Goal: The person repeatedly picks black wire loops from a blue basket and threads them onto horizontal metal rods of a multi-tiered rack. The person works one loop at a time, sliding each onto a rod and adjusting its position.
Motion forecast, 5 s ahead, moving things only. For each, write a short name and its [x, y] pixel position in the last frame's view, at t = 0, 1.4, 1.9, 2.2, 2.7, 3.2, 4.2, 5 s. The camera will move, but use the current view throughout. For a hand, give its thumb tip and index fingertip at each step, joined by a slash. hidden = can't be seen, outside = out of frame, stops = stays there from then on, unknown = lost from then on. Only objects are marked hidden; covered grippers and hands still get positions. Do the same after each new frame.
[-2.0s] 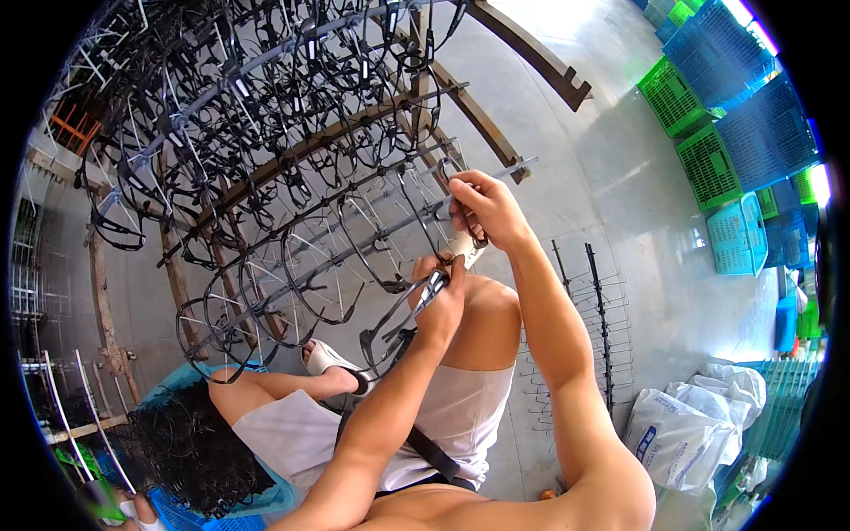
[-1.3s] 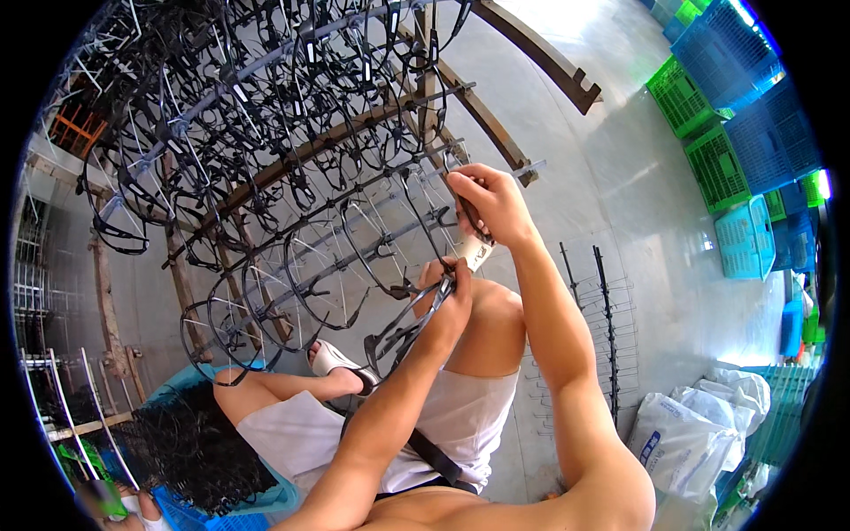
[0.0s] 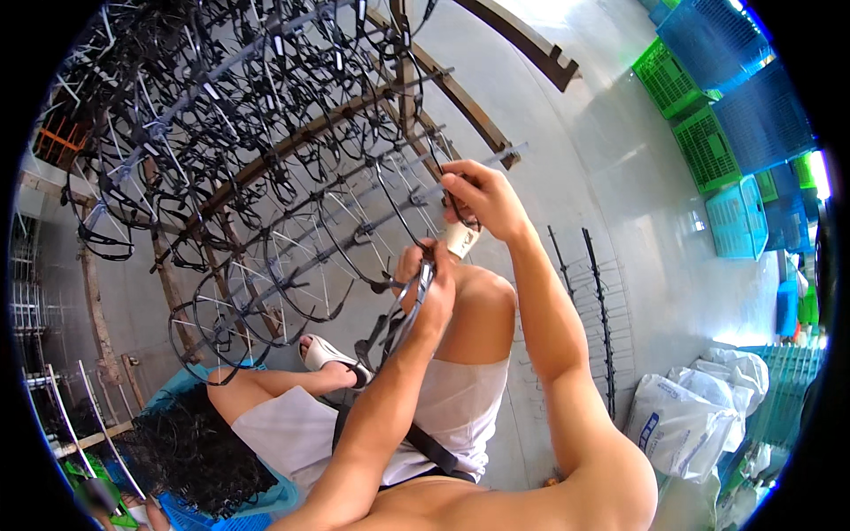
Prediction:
black wire loop: [457, 196] [482, 214] [482, 214] [482, 214] [482, 214] hidden hidden hidden
small bunch of black wire loops: [398, 316] [360, 376] [312, 395] [327, 378] [382, 380] [350, 354] [391, 301] [380, 297]
black wire loop: hidden hidden hidden hidden [379, 318] [466, 167] [457, 165] [462, 170]
left hand: [441, 242]/[432, 249] [414, 383]/[414, 345] [389, 444]/[367, 379] [399, 462]/[398, 416] [348, 349]/[371, 348] [443, 290]/[440, 255] [456, 230]/[455, 225] [450, 222]/[448, 216]
right hand: [447, 177]/[443, 176] [495, 278]/[492, 272] [397, 379]/[348, 379] [398, 381]/[358, 355] [405, 352]/[409, 351] [512, 134]/[498, 152] [504, 146]/[486, 158] [503, 181]/[496, 178]

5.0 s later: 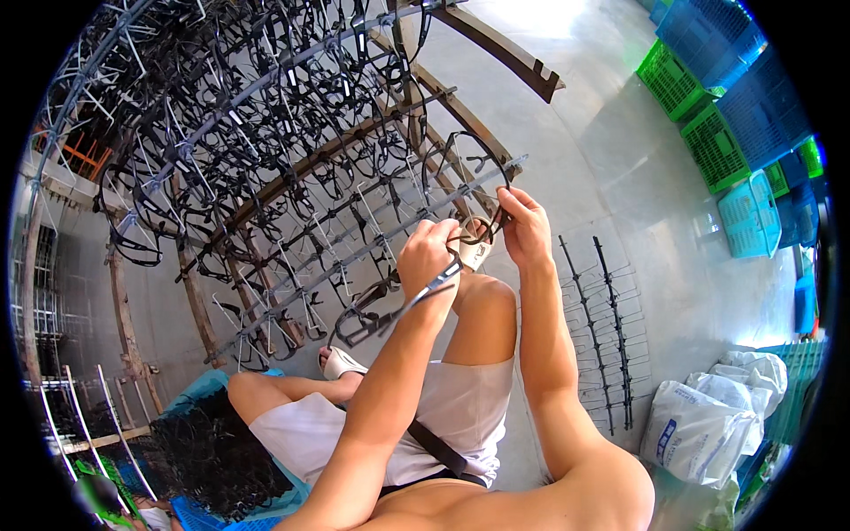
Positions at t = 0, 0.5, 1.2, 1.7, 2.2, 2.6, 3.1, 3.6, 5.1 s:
small bunch of black wire loops: [392, 303] [384, 308] [362, 323] [371, 379] hidden hidden hidden hidden hidden
black wire loop: hidden hidden hidden hidden [545, 281] [450, 205] [435, 205] stops
left hand: [456, 232]/[454, 226] [382, 244]/[413, 241] [280, 295]/[317, 308] [402, 333]/[412, 333] [414, 419]/[434, 404] [373, 316]/[360, 294] [371, 304]/[365, 299] [371, 303]/[366, 298] [371, 290]/[362, 283]
right hand: [505, 192]/[499, 189] [471, 271]/[466, 248] [413, 330]/[415, 303] [432, 329]/[406, 366] [598, 245]/[569, 247] [474, 167]/[472, 171] [445, 163]/[451, 168] [443, 161]/[445, 167] [468, 218]/[462, 209]

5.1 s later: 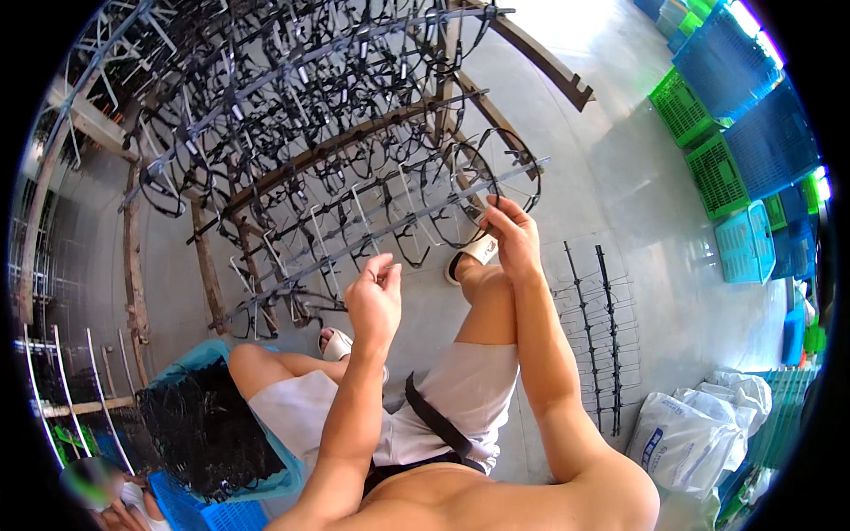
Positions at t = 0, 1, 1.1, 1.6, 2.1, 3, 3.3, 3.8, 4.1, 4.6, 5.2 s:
black wire loop: hidden [427, 350] [399, 362] [457, 213] [421, 217] [424, 214] [453, 217] hidden hidden hidden hidden
bunch of black wire loops: hidden hidden hidden hidden hidden hidden hidden hidden hidden [262, 450] [250, 430]
left hand: [398, 266]/[389, 259] [298, 333]/[336, 369] [298, 303]/[316, 324] [399, 279]/[391, 261] [396, 275]/[394, 269] [398, 263]/[394, 256] [418, 260]/[417, 256] [304, 346]/[280, 339] [254, 436]/[248, 446] [247, 446]/[251, 440] [239, 430]/[245, 429]
right hand: [494, 209]/[488, 201] [440, 369]/[442, 329] [436, 390]/[437, 358] [480, 203]/[468, 217] [438, 188]/[429, 201] [448, 232]/[437, 227] [469, 227]/[466, 213] [467, 212]/[483, 193] [270, 413]/[262, 405] [263, 447]/[265, 432] [239, 428]/[243, 428]

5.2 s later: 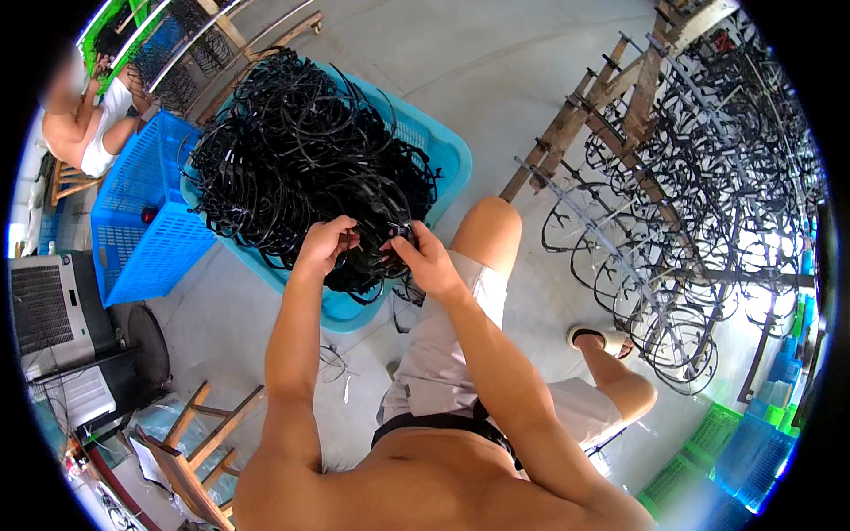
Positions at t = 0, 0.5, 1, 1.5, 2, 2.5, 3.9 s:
bunch of black wire loops: [379, 239] [354, 235] [352, 236] [464, 249] [592, 315] [591, 322] [583, 302]
black wire loop: hidden hidden hidden hidden hidden [680, 343] [657, 308]
left hand: [351, 216]/[354, 221] [352, 203]/[355, 207] [342, 219]/[345, 222] [364, 213]/[371, 230] [595, 308]/[603, 289] [614, 344]/[623, 326] [626, 316]/[621, 310]
right hand: [395, 237]/[390, 238] [375, 242]/[373, 237] [371, 239]/[373, 237] [487, 224]/[470, 232] [602, 347]/[604, 342] [676, 360]/[676, 354] [653, 339]/[656, 331]

